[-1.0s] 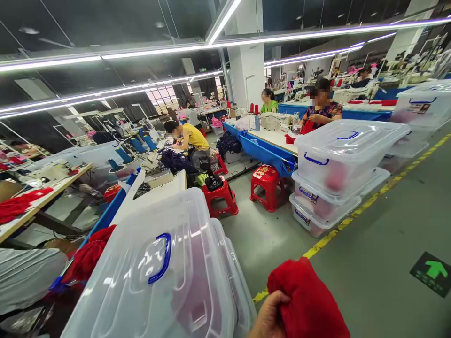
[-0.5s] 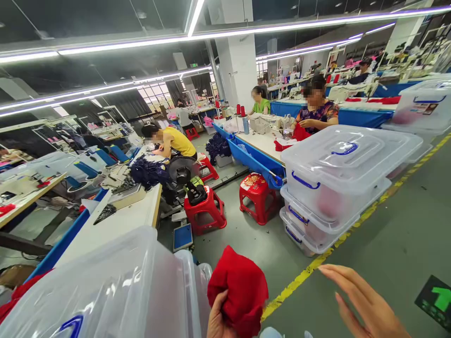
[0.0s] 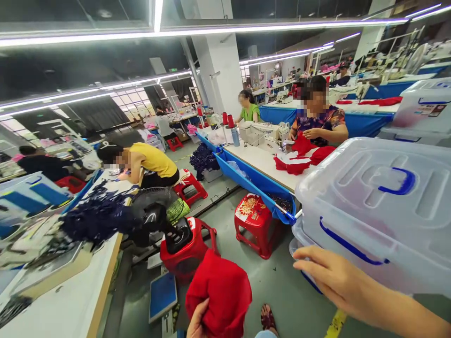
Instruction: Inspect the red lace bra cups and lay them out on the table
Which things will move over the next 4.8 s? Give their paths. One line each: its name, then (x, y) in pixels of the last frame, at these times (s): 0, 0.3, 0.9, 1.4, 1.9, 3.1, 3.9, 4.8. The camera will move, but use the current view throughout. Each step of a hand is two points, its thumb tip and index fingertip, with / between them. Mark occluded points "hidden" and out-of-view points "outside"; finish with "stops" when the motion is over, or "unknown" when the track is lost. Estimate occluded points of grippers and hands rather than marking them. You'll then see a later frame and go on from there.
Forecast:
stack of red lace bra cups: (220, 295) (229, 218) (244, 181) (249, 163) (274, 159) (270, 160) (264, 158) (265, 155)
left hand: (210, 287)/(214, 272) (221, 217)/(223, 208) (239, 180)/(241, 179) (246, 162)/(249, 160) (270, 157)/(272, 156) (263, 157)/(263, 155) (256, 152)/(257, 153) (258, 152)/(259, 152)
right hand: (320, 271)/(295, 270) (286, 180)/(278, 178) (289, 169)/(280, 160) (303, 171)/(290, 167) (306, 167)/(300, 168) (290, 151)/(295, 155) (290, 159)/(300, 157) (271, 159)/(266, 159)

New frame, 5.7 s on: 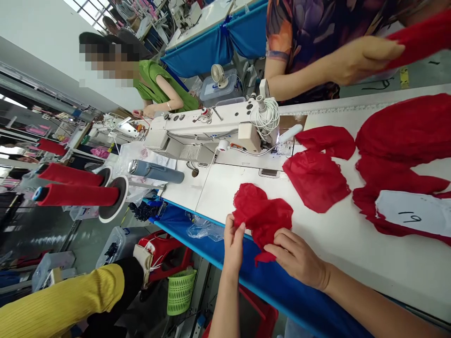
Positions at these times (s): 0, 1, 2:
stack of red lace bra cups: (270, 223) (277, 240) (278, 257)
left hand: (244, 221)/(245, 217) (266, 246)/(271, 252) (272, 184)/(278, 176)
right hand: (274, 246)/(264, 248) (278, 262)/(264, 262) (273, 253)/(258, 248)

